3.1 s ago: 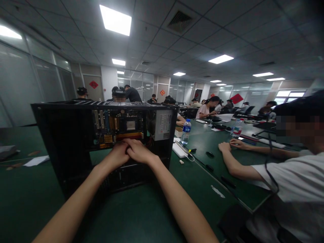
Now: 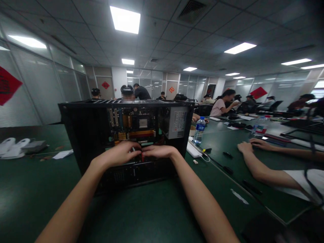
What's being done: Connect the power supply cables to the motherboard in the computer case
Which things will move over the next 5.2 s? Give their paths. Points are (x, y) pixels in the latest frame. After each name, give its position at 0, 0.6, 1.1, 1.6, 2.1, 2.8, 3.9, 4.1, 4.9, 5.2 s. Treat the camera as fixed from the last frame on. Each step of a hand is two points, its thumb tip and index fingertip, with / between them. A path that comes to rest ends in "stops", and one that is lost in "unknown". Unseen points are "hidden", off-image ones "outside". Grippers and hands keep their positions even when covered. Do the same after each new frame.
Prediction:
multicolored power cable bundle with black connector: (141, 155) (159, 141) (153, 147) (152, 151) (152, 154) (149, 151) stops
left hand: (144, 153)/(146, 152) (148, 152)/(148, 154) (146, 150)/(147, 140) (148, 153)/(152, 135) (148, 155)/(153, 133) (143, 154)/(147, 139) (142, 155)/(147, 140) (141, 155)/(147, 140) (143, 157)/(148, 143) (144, 156)/(148, 143)
right hand: (145, 157)/(141, 158) (155, 130)/(151, 127) (156, 138)/(150, 126) (152, 145)/(145, 131) (150, 147)/(141, 130) (142, 153)/(138, 126) (145, 155)/(137, 133) (146, 155)/(138, 134) (148, 155)/(138, 136) (147, 155)/(138, 136)

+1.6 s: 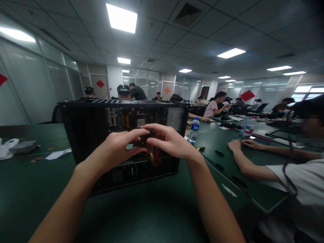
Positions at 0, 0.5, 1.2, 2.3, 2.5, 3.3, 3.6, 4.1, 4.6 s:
multicolored power cable bundle with black connector: (151, 148) (151, 152) (147, 149) (144, 148) (143, 148) (145, 150) (145, 149) (146, 152) (143, 148)
left hand: (148, 151)/(151, 134) (147, 153)/(152, 132) (142, 152)/(145, 138) (140, 153)/(145, 138) (140, 154)/(145, 138) (142, 155)/(147, 142) (143, 154)/(147, 142) (145, 153)/(148, 139) (139, 149)/(141, 134)
right hand: (151, 143)/(144, 130) (149, 145)/(141, 129) (141, 151)/(137, 125) (145, 153)/(136, 132) (145, 153)/(137, 133) (147, 153)/(137, 135) (146, 153)/(137, 135) (144, 150)/(137, 133) (144, 143)/(134, 140)

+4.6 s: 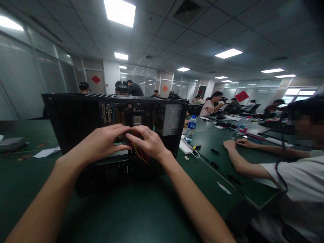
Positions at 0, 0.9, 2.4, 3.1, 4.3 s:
left hand: (134, 147)/(136, 132) (138, 137)/(139, 135) (136, 143)/(139, 137) (137, 142)/(135, 143) (136, 142)/(134, 142)
right hand: (139, 141)/(129, 137) (143, 134)/(137, 131) (148, 144)/(146, 142) (147, 146)/(144, 145) (143, 142)/(145, 143)

